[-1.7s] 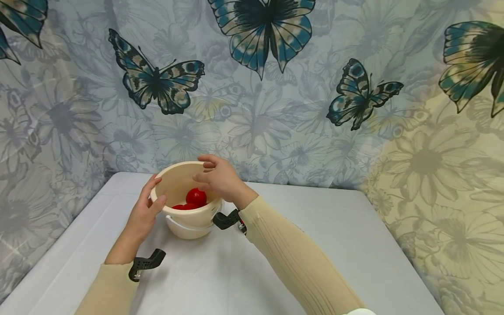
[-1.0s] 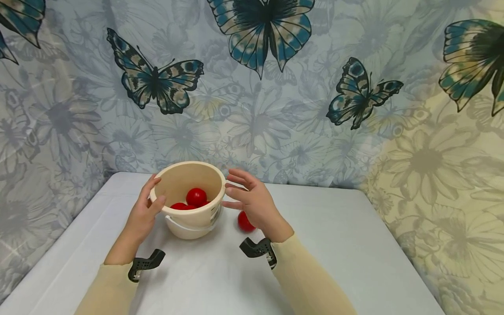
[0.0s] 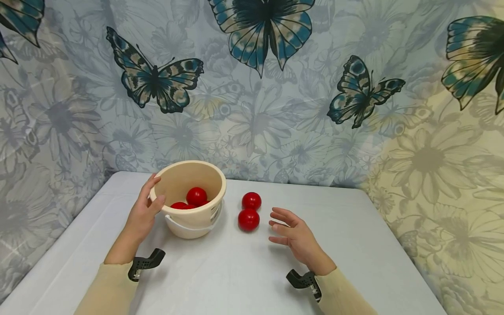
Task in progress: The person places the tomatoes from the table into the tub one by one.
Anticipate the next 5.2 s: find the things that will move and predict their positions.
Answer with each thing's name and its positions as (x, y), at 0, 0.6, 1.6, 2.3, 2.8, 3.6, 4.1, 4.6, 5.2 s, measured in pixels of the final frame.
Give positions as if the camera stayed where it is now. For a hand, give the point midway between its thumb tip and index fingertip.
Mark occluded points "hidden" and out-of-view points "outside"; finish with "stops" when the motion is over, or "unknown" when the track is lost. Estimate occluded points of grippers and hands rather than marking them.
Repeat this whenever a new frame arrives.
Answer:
red tomato: (248, 220) (248, 220) (244, 222) (236, 222) (236, 223) (247, 212) (258, 198) (237, 173) (208, 165)
right hand: (280, 218) (274, 224) (257, 226) (244, 223) (240, 221) (256, 206) (269, 191) (245, 166) (211, 159)

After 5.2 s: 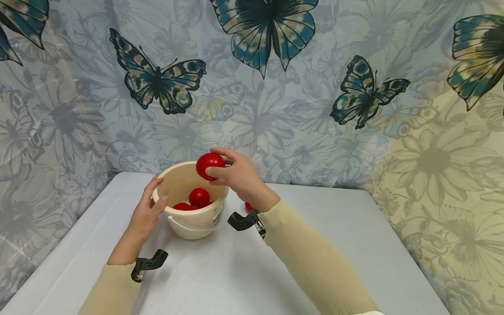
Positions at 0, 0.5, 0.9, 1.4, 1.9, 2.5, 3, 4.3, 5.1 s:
red tomato: (210, 166) (194, 168) (206, 191) stops
right hand: (214, 160) (204, 161) (206, 163) (218, 164) (247, 176) (284, 201) (289, 214) (270, 202) (262, 200)

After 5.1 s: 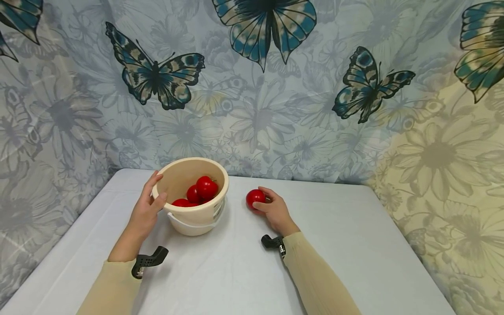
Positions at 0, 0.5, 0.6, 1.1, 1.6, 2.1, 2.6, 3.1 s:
red tomato: (256, 199) (261, 197) (261, 199) (246, 191) (216, 172) (198, 164) (198, 165) (182, 190)
right hand: (263, 196) (272, 193) (271, 194) (256, 185) (223, 166) (201, 157) (200, 158) (206, 161)

